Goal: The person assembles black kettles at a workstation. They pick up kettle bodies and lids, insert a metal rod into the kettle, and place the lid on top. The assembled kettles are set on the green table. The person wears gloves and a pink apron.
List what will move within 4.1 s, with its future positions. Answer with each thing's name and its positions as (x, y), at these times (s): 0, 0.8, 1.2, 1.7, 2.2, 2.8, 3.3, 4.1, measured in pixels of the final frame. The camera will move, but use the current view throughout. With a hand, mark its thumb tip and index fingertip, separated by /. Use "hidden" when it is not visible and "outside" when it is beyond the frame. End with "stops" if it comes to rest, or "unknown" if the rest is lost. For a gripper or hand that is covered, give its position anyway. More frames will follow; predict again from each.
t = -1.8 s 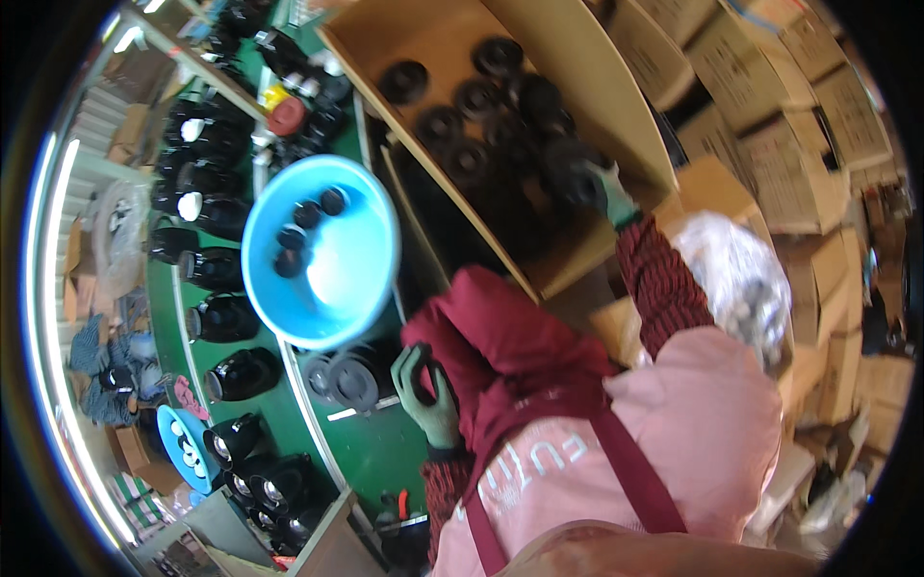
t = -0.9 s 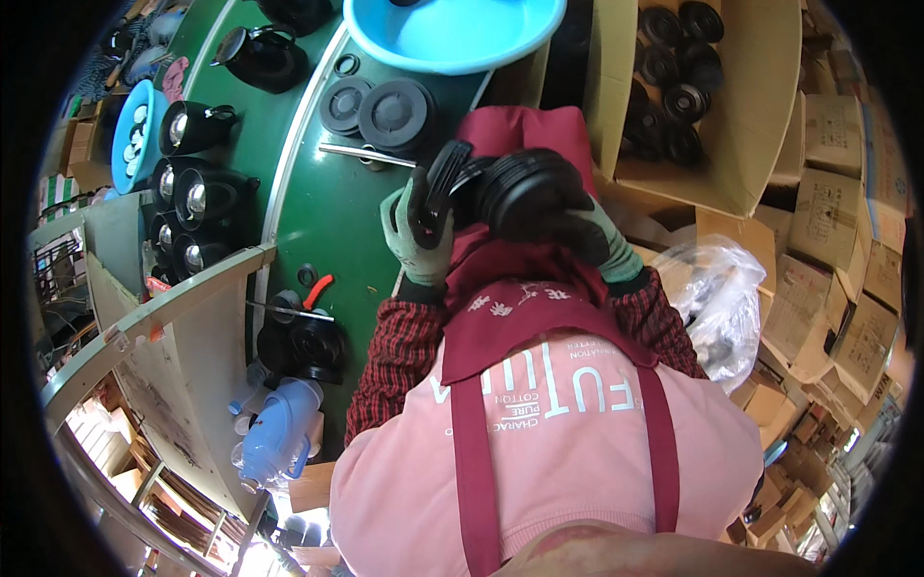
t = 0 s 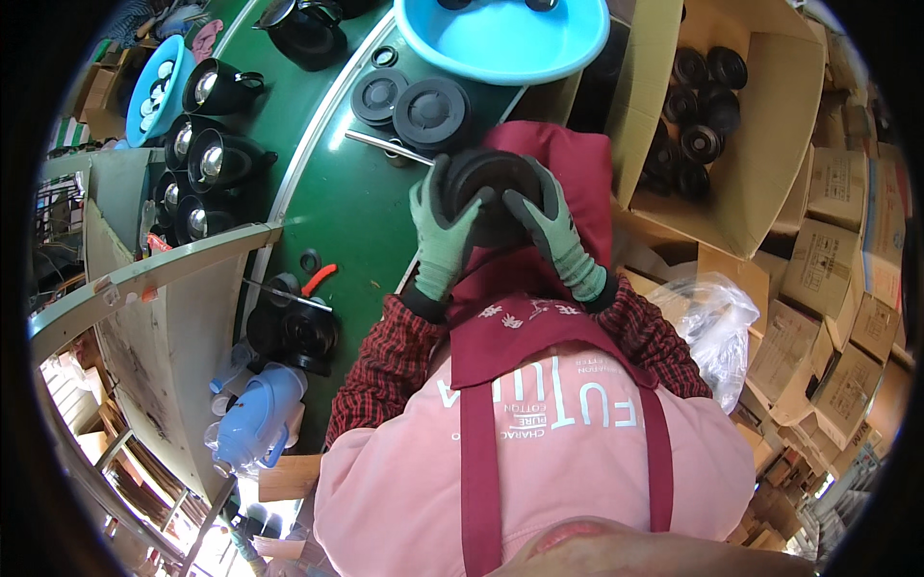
stack of black round bases: (491, 202) (426, 108) stops
black round base: (488, 182) (410, 94) (410, 94) (410, 94) (410, 94) (417, 98) (418, 76) (550, 207)
black kettle body: (225, 160) (208, 167) (309, 214) (481, 231) (459, 300) (391, 266) (376, 282) (460, 235)
left hand: (482, 199)/(434, 157) (248, 172)/(223, 165) (327, 268)/(320, 237) (396, 274)/(380, 226) (405, 275)/(397, 249) (409, 258)/(402, 230) (390, 259)/(385, 227) (432, 264)/(431, 232)
right hand: (505, 199)/(526, 159) (477, 142)/(483, 104) (387, 254)/(349, 213) (526, 250)/(537, 208) (534, 275)/(523, 229) (410, 152)/(403, 80) (398, 143)/(399, 49) (531, 255)/(538, 147)

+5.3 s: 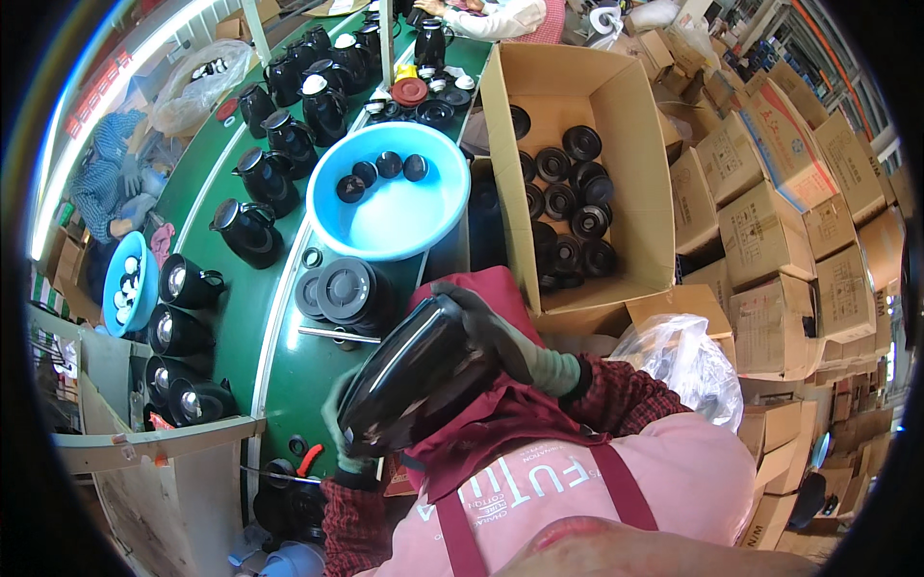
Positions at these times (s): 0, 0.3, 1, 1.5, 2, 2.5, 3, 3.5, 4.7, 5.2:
black round base: (465, 325) (469, 350) (460, 331) (470, 344) (455, 320) (462, 328) (496, 336) hidden (510, 278) (458, 340)
black kettle body: (413, 375) (417, 390) (409, 380) (412, 387) (415, 367) (415, 368) (443, 363) (480, 349) (492, 324) (471, 357)
left hand: (394, 403)/(376, 374) (368, 406)/(368, 386) (422, 412)/(409, 376) (374, 398)/(361, 366) (363, 417)/(360, 407) (378, 402)/(375, 379) (413, 382)/(390, 331) (497, 387)/(465, 359) (446, 411)/(427, 365) (348, 361)/(338, 340)
right hand: (473, 319)/(438, 295) (468, 339)/(444, 289) (470, 374)/(442, 315) (471, 311)/(443, 303) (471, 340)/(432, 291) (487, 330)/(459, 293) (490, 304)/(456, 304) (493, 363)/(502, 314) (507, 289)/(488, 269) (452, 350)/(437, 325)

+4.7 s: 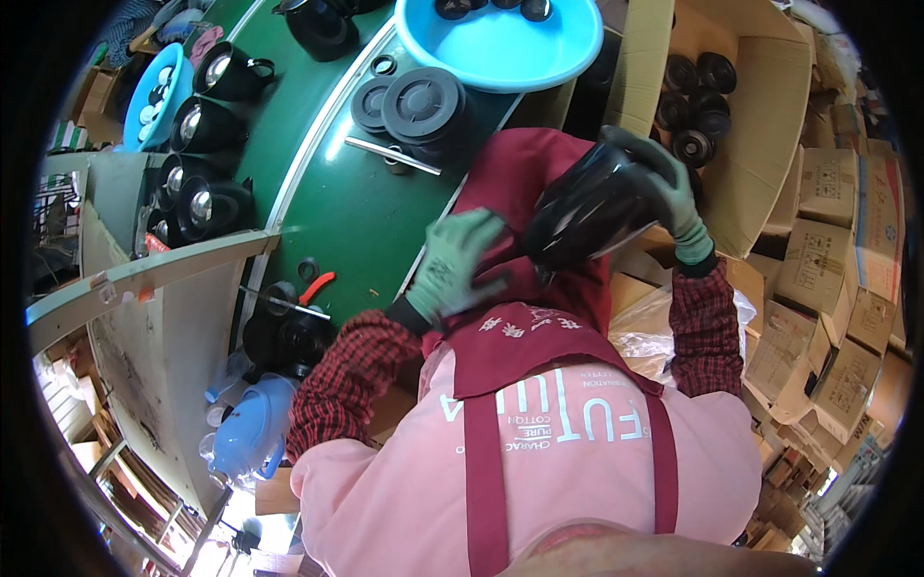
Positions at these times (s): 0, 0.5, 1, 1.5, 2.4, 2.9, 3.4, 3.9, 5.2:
black round base: (640, 166) (542, 205) (563, 205) (552, 210) (519, 214) (513, 208) (518, 232) (553, 244) (559, 224)
black kettle body: (595, 205) (549, 229) (560, 217) (553, 222) (522, 229) (523, 227) (530, 248) (557, 257) (556, 237)
metal T-handle rod tool: (393, 157) (400, 170) (570, 169) (579, 177) (512, 195) (518, 188) (526, 209) (563, 225) (643, 160)
left hand: (495, 277)/(497, 219) (396, 184)/(393, 158) (543, 188)/(543, 159) (532, 198)/(544, 164) (499, 158)/(486, 149) (517, 211)/(486, 194) (494, 219)/(509, 198) (533, 236)/(549, 210) (547, 273)/(555, 203)
right hand: (630, 176)/(613, 142) (530, 211)/(523, 177) (646, 127)/(610, 104) (613, 187)/(574, 202) (519, 149)/(518, 140) (500, 157)/(495, 146) (518, 200)/(538, 193) (566, 232)/(579, 231) (628, 187)/(618, 205)

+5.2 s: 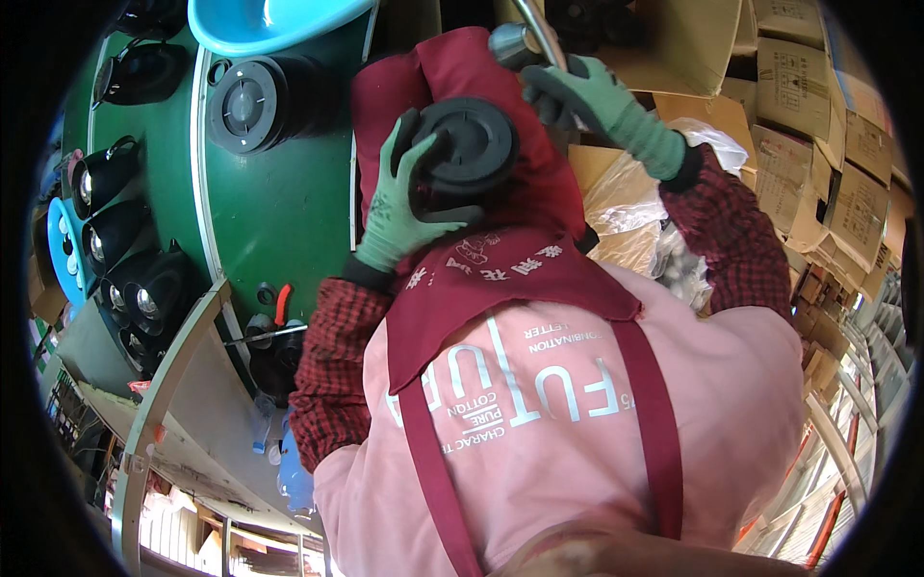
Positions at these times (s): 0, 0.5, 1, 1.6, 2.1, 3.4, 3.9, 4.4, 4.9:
black round base: (465, 144) (301, 266) hidden hidden hidden hidden hidden hidden hidden
black kettle body: (462, 167) (260, 318) (281, 249) (265, 244) (251, 256) (219, 230) (223, 227) (212, 222) (142, 128)
metal T-handle rod tool: (531, 35) (304, 209) (258, 210) (312, 179) (349, 184) (276, 180) stops
black and white kettle lid: outside outside outside outside outside outside outside (201, 1) (145, 74)
left hand: (472, 208)/(442, 131) (238, 382)/(229, 338) (304, 255)/(288, 226) (266, 276)/(253, 268) (255, 290)/(236, 293) (248, 230)/(181, 265) (251, 224)/(193, 261) (238, 220)/(178, 254) (156, 123)/(111, 161)
right hand: (530, 71)/(529, 93) (351, 211)/(361, 197) (330, 225)/(290, 194) (320, 234)/(306, 209) (370, 182)/(332, 161) (322, 175)/(321, 184) outside outside (171, 59)/(151, 54)

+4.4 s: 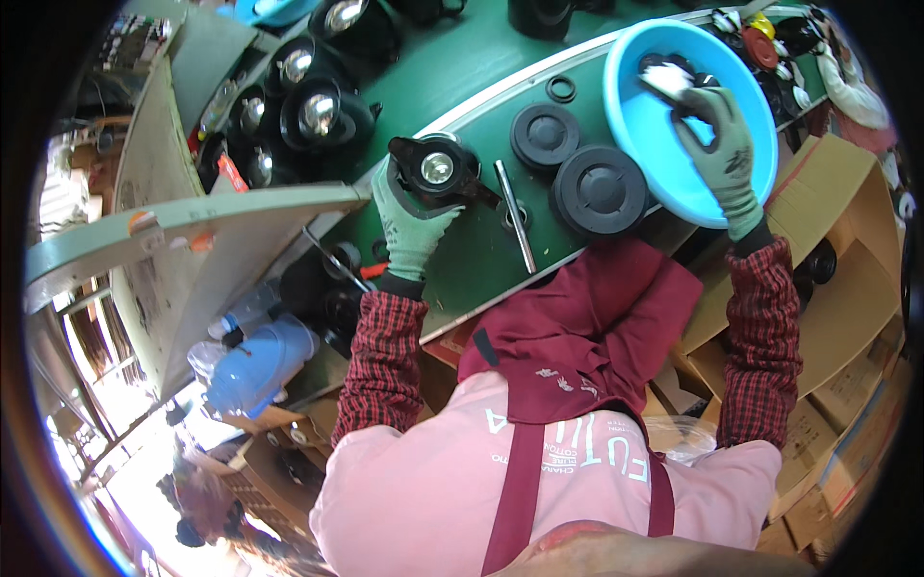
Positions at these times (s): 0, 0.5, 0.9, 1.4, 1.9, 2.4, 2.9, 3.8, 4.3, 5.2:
black kettle body: (439, 172) (476, 27) (483, 22) (482, 24) (489, 29) (473, 46) (498, 30) stops
black and white kettle lid: (667, 82) (594, 49) (547, 2) outside (419, 3) (413, 54) (481, 2) outside stops
black kettle body: (326, 117) (326, 117) (326, 117) (326, 117) (326, 117) (326, 117) (326, 117) (340, 114) (493, 303) (524, 363)
left hand: (463, 205)/(395, 155) (495, 48)/(433, 6) (511, 43)/(442, 3) (501, 44)/(428, 9) outside (402, 54)/(400, 37) (508, 23)/outside (359, 152)/(348, 128) (359, 330)/(324, 257) (496, 356)/(520, 326)
right hand: (679, 120)/(685, 91) (615, 80)/(616, 51) (566, 37)/(564, 9) (520, 27)/(506, 4) (506, 47)/(519, 25) (501, 88)/(508, 59) (514, 48)/(522, 24) (558, 100)/(556, 60) (540, 330)/(534, 287) (588, 390)/(597, 348)

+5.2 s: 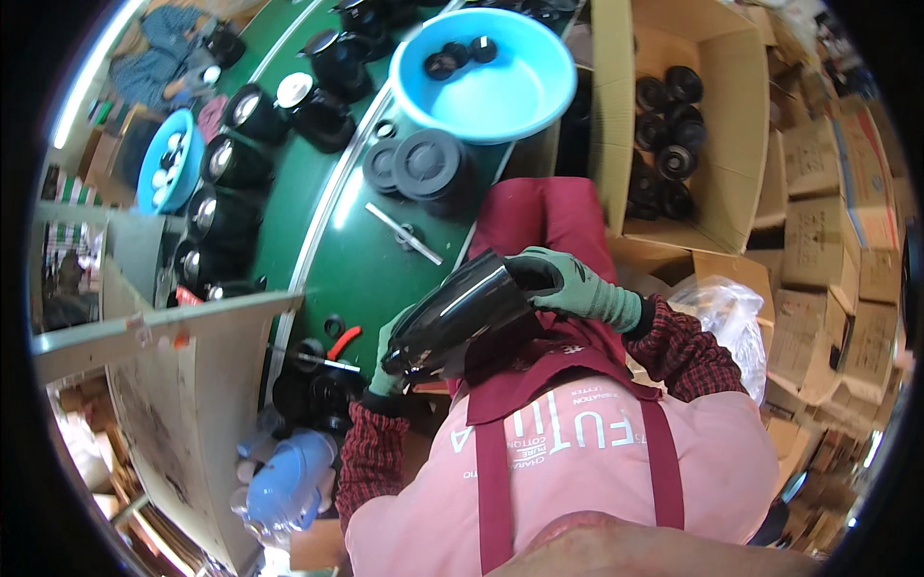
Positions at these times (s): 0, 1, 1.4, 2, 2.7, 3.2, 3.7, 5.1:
black kettle body: (459, 317) (384, 292) (434, 291) (456, 271) (450, 271) (454, 269) (462, 290) (480, 283)
black round base: (426, 163) (446, 228) (511, 237) (534, 217) (527, 227) (533, 217) (554, 250) (546, 253)
left hand: (437, 329)/(443, 297) (451, 286)/(450, 254) (455, 284)/(452, 252) (444, 306)/(439, 269) (434, 319)/(419, 270) (413, 317)/(393, 268) (431, 316)/(422, 272) (428, 289)/(430, 242)
right hand: (527, 302)/(501, 263) (440, 293)/(412, 192) (490, 302)/(478, 196) (532, 218)/(513, 163) (545, 251)/(511, 175) (546, 223)/(497, 171) (525, 267)/(517, 210) (530, 229)/(500, 215)

